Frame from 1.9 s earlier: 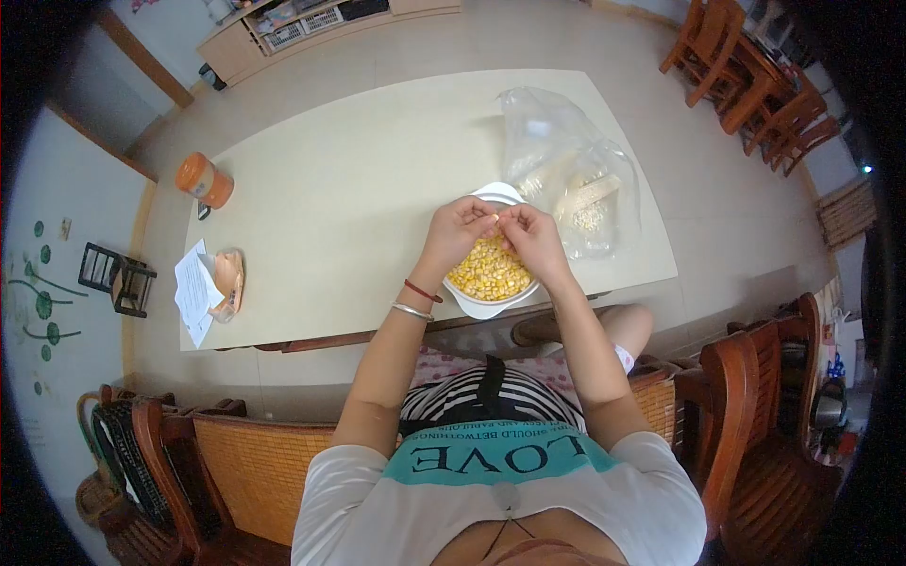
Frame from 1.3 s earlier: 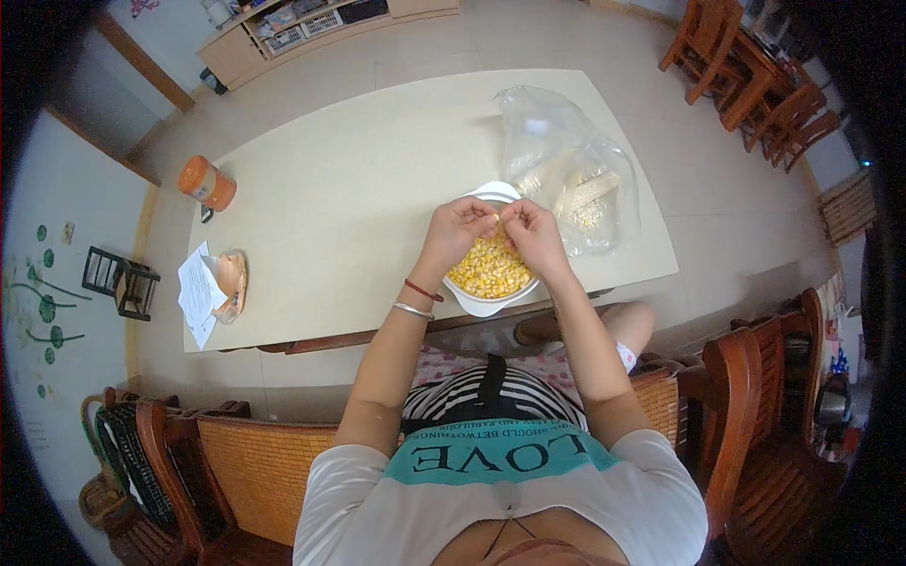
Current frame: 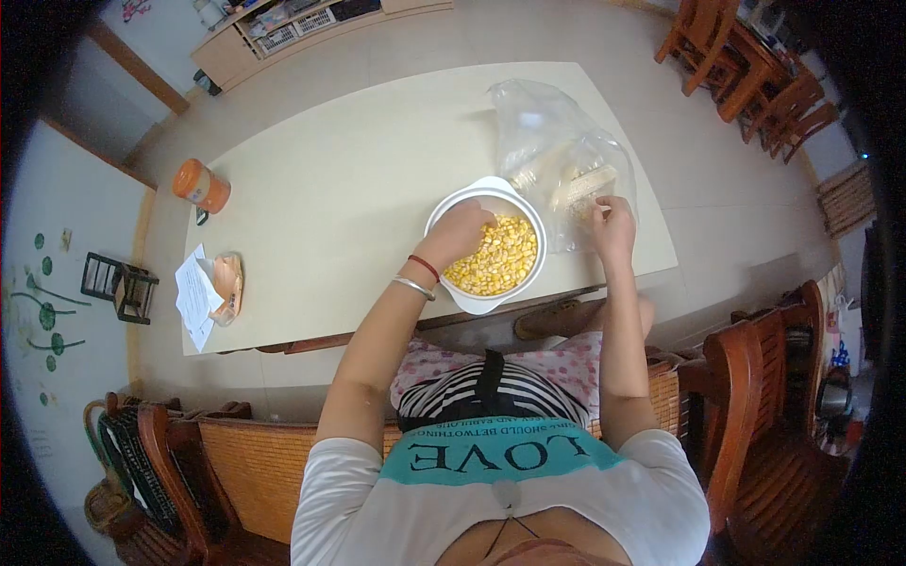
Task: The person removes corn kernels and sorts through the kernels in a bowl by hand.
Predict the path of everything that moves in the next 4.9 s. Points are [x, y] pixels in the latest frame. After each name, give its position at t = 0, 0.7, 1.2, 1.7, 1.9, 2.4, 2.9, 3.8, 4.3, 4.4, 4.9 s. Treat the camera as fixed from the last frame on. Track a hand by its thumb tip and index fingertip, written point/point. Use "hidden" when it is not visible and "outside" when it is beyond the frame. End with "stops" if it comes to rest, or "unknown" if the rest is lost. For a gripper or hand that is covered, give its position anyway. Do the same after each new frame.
left hand: [480, 232]/[489, 228] [478, 226]/[483, 226] [491, 215]/[485, 215] [491, 212]/[493, 209] [492, 211]/[494, 208] [493, 211]/[493, 207] [492, 210]/[492, 206] [478, 215]/[478, 209] [495, 222]/[495, 217] stops
right hand: [595, 209]/[600, 201] [531, 196]/[525, 202] [518, 201]/[516, 204] [501, 210]/[501, 209] [501, 211]/[501, 210] [501, 211]/[500, 211] [501, 209]/[499, 211] [593, 193]/[584, 201] [591, 199]/[592, 194] [590, 196]/[589, 190] [515, 212]/[513, 213]

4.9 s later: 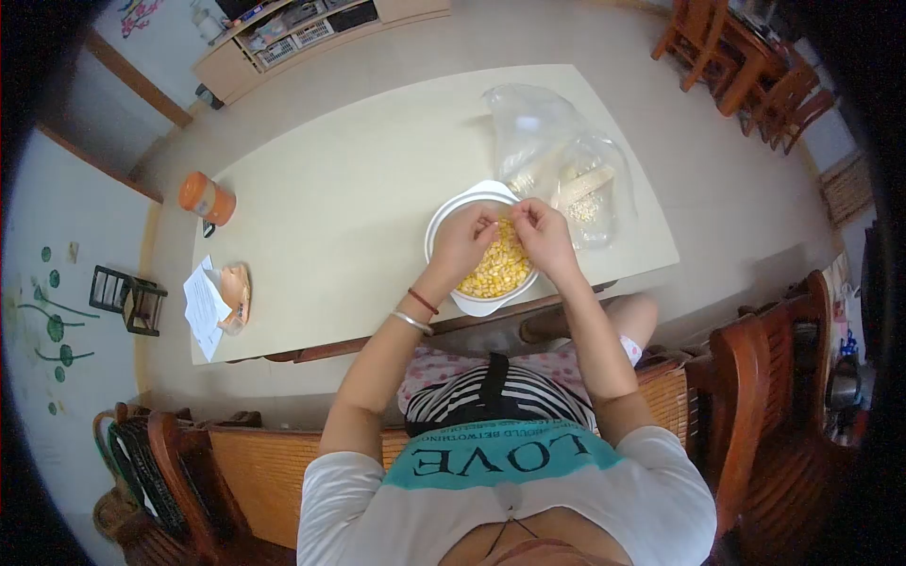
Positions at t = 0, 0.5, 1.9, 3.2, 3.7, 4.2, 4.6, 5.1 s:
left hand: [495, 227]/[492, 220] [488, 227]/[490, 224] [488, 226]/[495, 226] [488, 220]/[489, 213] [485, 223]/[490, 213] [486, 221]/[491, 211] [477, 221]/[480, 214] [496, 224]/[512, 220]
right hand: [513, 215]/[512, 216] [500, 224]/[501, 230] [601, 203]/[601, 205] [496, 214]/[494, 221] [497, 219]/[495, 221] [499, 218]/[496, 219] [585, 196]/[577, 203] [599, 197]/[602, 199]

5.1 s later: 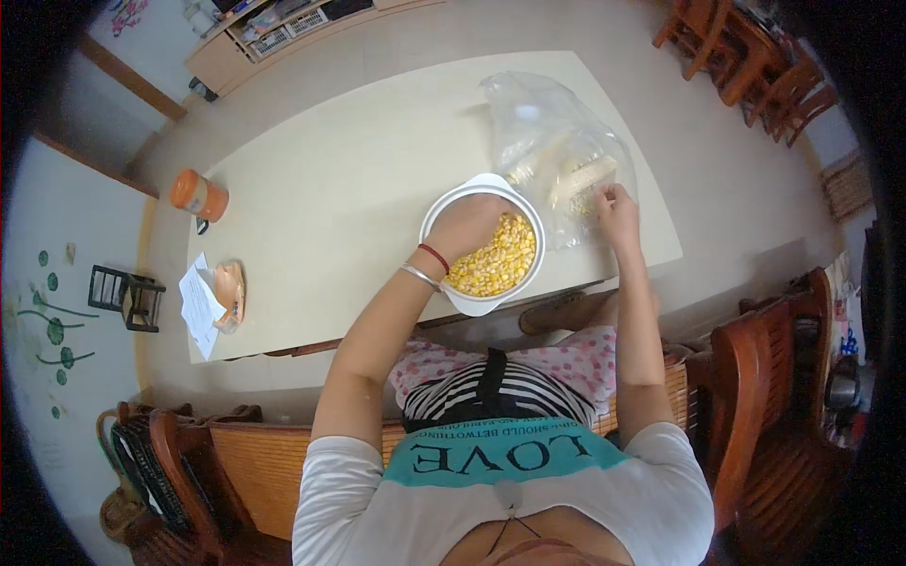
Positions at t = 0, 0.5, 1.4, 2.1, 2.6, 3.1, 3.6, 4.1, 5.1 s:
left hand: [494, 219]/[510, 214] [488, 220]/[505, 215] [490, 210]/[494, 211] [488, 219]/[489, 219] [476, 217]/[477, 212] [500, 227]/[506, 217] [502, 229]/[504, 223] [495, 223]/[495, 218] [495, 203]/[490, 198]
right hand: [601, 190]/[604, 192] [597, 199]/[599, 201] [519, 213]/[515, 214] [497, 222]/[497, 225] [594, 191]/[587, 198] [587, 198]/[589, 198] [597, 195]/[597, 197] [525, 199]/[519, 197] [503, 197]/[502, 206]

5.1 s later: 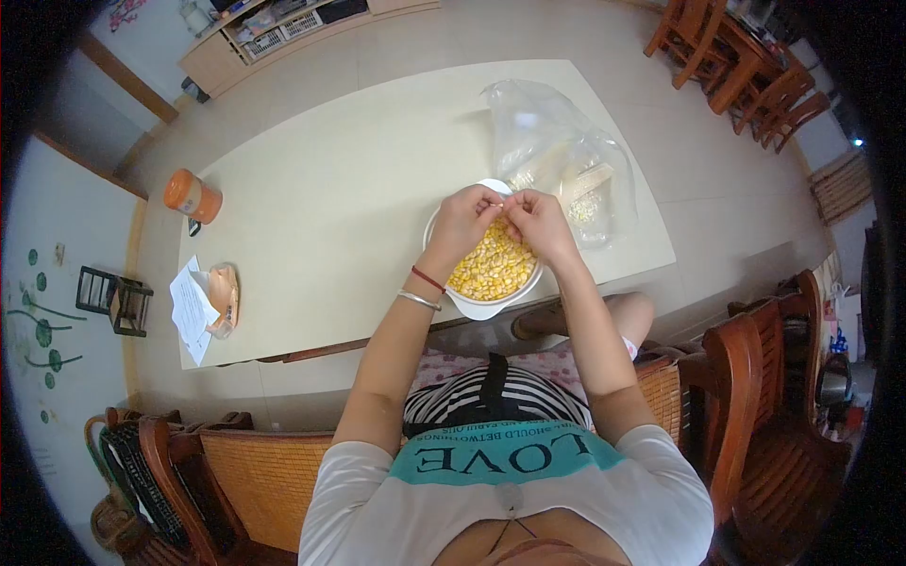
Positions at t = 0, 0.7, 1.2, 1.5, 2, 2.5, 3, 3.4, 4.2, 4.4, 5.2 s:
left hand: [500, 208]/[495, 203] [502, 209]/[498, 205] [502, 211]/[498, 206] [496, 214]/[494, 207] [483, 217]/[484, 217] [483, 217]/[492, 209] [482, 218]/[488, 204] [486, 224]/[487, 203] [502, 223]/[511, 222] [494, 230]/[505, 225] [488, 243]/[489, 238]
right hand: [507, 202]/[505, 212] [509, 207]/[507, 211] [509, 210]/[507, 213] [532, 198]/[528, 206] [604, 198]/[599, 205] [538, 200]/[528, 196] [502, 214]/[498, 213] [497, 222]/[492, 217] [554, 198]/[551, 198] [551, 198]/[548, 199] [538, 195]/[534, 198]

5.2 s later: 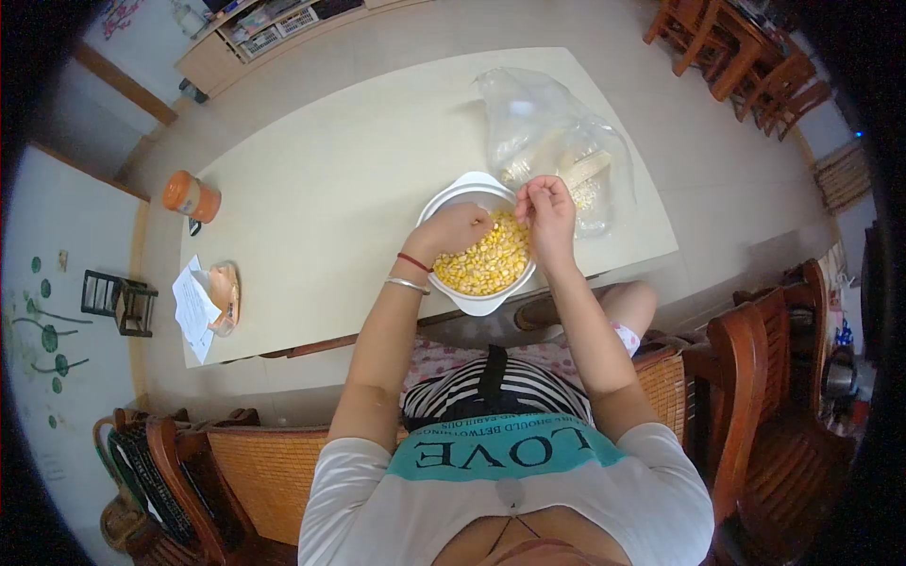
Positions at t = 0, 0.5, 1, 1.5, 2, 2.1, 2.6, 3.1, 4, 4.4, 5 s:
left hand: [485, 233]/[486, 228] [493, 229]/[493, 226] [499, 218]/[499, 215] [509, 219]/[508, 227] [491, 230]/[487, 244] [488, 228]/[485, 243] [485, 222]/[488, 244] [485, 226]/[494, 241] [481, 205]/[494, 225] [485, 210]/[492, 234] [480, 260]/[494, 246]
right hand: [532, 184]/[529, 186] [524, 186]/[522, 188] [523, 186]/[522, 189] [521, 188]/[519, 191] [522, 187]/[521, 190] [522, 188]/[521, 191] [522, 188]/[520, 190] [521, 193]/[518, 191] [483, 244]/[482, 238] [515, 201]/[512, 202] [517, 216]/[518, 215]

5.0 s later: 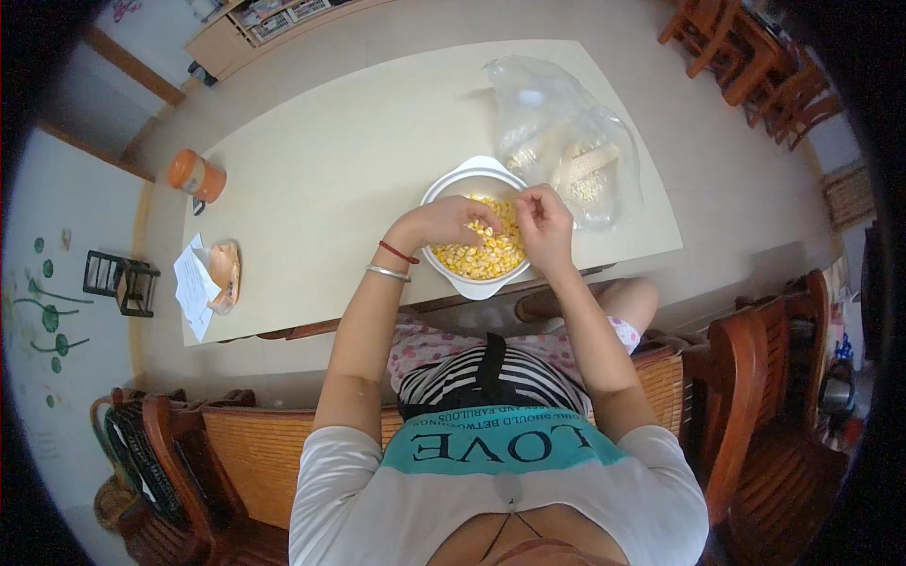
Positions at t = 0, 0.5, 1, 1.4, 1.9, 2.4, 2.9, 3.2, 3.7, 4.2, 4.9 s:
left hand: [482, 245]/[496, 232] [474, 220]/[487, 207] [469, 251]/[477, 243] [476, 215]/[477, 211] [476, 217]/[474, 212] [477, 219]/[476, 214] [477, 218]/[475, 213] [474, 207]/[470, 204] [457, 220]/[463, 214] [486, 236]/[486, 229] [494, 215]/[506, 214]
right hand: [520, 202]/[522, 202] [519, 202]/[521, 202] [520, 201]/[521, 200] [492, 215]/[493, 220] [486, 214]/[486, 220] [489, 219]/[490, 222] [488, 217]/[486, 218] [501, 201]/[499, 208] [617, 174]/[610, 185] [596, 183]/[597, 185] [554, 209]/[550, 211]

